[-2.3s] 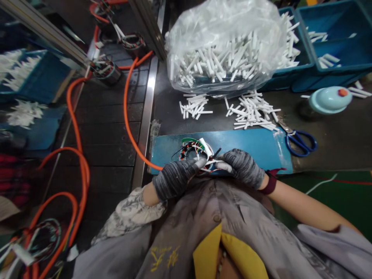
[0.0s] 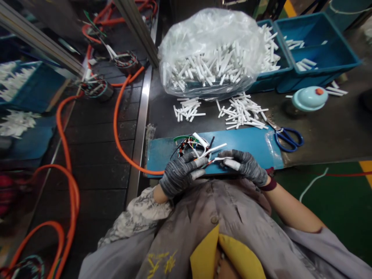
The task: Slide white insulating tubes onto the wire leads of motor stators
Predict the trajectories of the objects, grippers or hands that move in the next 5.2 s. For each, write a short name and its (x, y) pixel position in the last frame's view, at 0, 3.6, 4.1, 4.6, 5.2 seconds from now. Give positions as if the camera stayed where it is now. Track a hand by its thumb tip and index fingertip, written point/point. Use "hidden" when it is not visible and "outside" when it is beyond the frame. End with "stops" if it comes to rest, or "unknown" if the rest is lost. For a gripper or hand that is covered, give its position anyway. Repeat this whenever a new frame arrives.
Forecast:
motor stator with orange cable: (191, 153) (66, 236) stops
motor stator with orange cable: (127, 63) (120, 84) (137, 106) (167, 143) (182, 150)
left hand: (204, 170)/(207, 159) (137, 82)/(126, 81) unknown
right hand: (224, 161)/(219, 157) (228, 162)/(223, 159) (228, 161)/(223, 158) (223, 160)/(221, 156) (191, 162)/(185, 153)

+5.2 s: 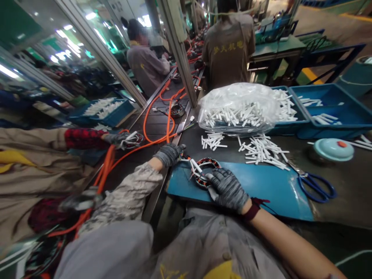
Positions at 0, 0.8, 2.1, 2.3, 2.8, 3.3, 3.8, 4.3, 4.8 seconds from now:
motor stator with orange cable: (206, 173) (216, 178) (217, 179) (219, 179) (212, 178) (206, 175) stops
white insulating tube: hidden hidden hidden hidden hidden hidden (234, 170) (226, 169) (220, 173)
left hand: (181, 158)/(185, 149) (182, 174)/(187, 159) unknown
right hand: (210, 187)/(206, 177) (233, 190)/(223, 183) (219, 183)/(220, 180) (229, 180)/(226, 175) (224, 190)/(228, 186) (261, 158)/(254, 155) (233, 172)/(229, 161) (227, 171)/(227, 166) (218, 171)/(220, 176)

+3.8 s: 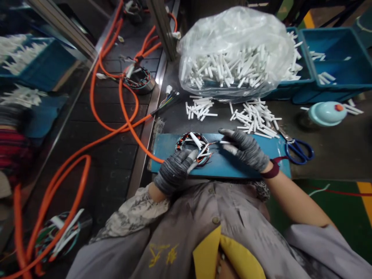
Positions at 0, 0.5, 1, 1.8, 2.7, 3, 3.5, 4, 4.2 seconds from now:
white insulating tube: (226, 143) (216, 142) (209, 147) hidden (209, 141) (210, 141) (212, 144) stops
white insulating tube: hidden hidden hidden hidden (223, 145) (216, 150) (213, 160) (208, 162) (208, 161)
left hand: (195, 159)/(197, 153) (195, 160)/(197, 151) (194, 161)/(200, 151) (190, 159)/(199, 151) (202, 162)/(202, 155) (202, 160)/(201, 155) (202, 162)/(202, 158) (197, 164)/(201, 158) (197, 162)/(201, 160)
right hand: (224, 145)/(220, 133) (218, 145)/(216, 138) (207, 145)/(209, 149) (203, 145)/(199, 144) (221, 147)/(218, 142) (215, 153)/(211, 148) (210, 161)/(208, 162) (207, 166)/(203, 164) (209, 161)/(205, 165)

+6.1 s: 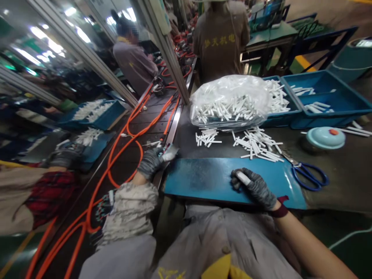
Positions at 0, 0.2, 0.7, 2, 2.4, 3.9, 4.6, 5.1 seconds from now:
motor stator with orange cable: (160, 154) (191, 168) (201, 174) (205, 181) (209, 180) hidden (214, 169) (214, 169)
left hand: (178, 155)/(175, 151) (201, 172)/(199, 165) (187, 150)/(191, 148) (216, 192)/(217, 184) (212, 178)/(212, 177) unknown
right hand: (235, 173)/(231, 177) (222, 184)/(219, 175) (196, 190)/(194, 179) (221, 192)/(216, 184) (219, 178)/(216, 176) (260, 157)/(227, 155) (260, 161)/(263, 152) (244, 153)/(241, 154)

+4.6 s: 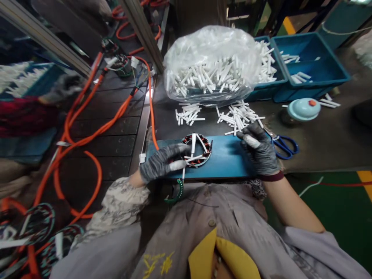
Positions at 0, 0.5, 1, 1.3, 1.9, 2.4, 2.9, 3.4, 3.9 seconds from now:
white insulating tube: hidden hidden (233, 139) (223, 145) (220, 145) (216, 151) (221, 149) stops
white insulating tube: hidden hidden hidden hidden hidden hidden hidden (239, 151) (219, 160)
left hand: (186, 164)/(190, 149) (196, 163)/(197, 150) (194, 166)/(205, 156) (193, 165)/(205, 156) (195, 164)/(207, 155) (196, 165)/(208, 156) (198, 165)/(208, 155) (202, 165)/(208, 154) (201, 164)/(208, 154)
right hand: (243, 137)/(247, 128) (227, 130)/(225, 132) (232, 140)/(229, 137) (225, 146)/(222, 143) (226, 146)/(222, 143) (213, 151)/(212, 151) (221, 140)/(219, 141) (236, 154)/(235, 147) (222, 163)/(215, 159)

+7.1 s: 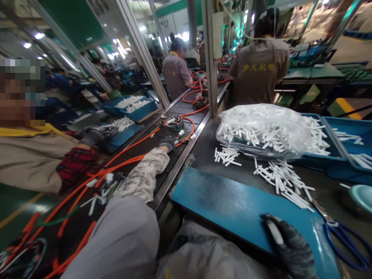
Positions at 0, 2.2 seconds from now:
motor stator with orange cable: (176, 124) (177, 149)
right hand: (270, 230)/(262, 220) (263, 213)/(259, 209)

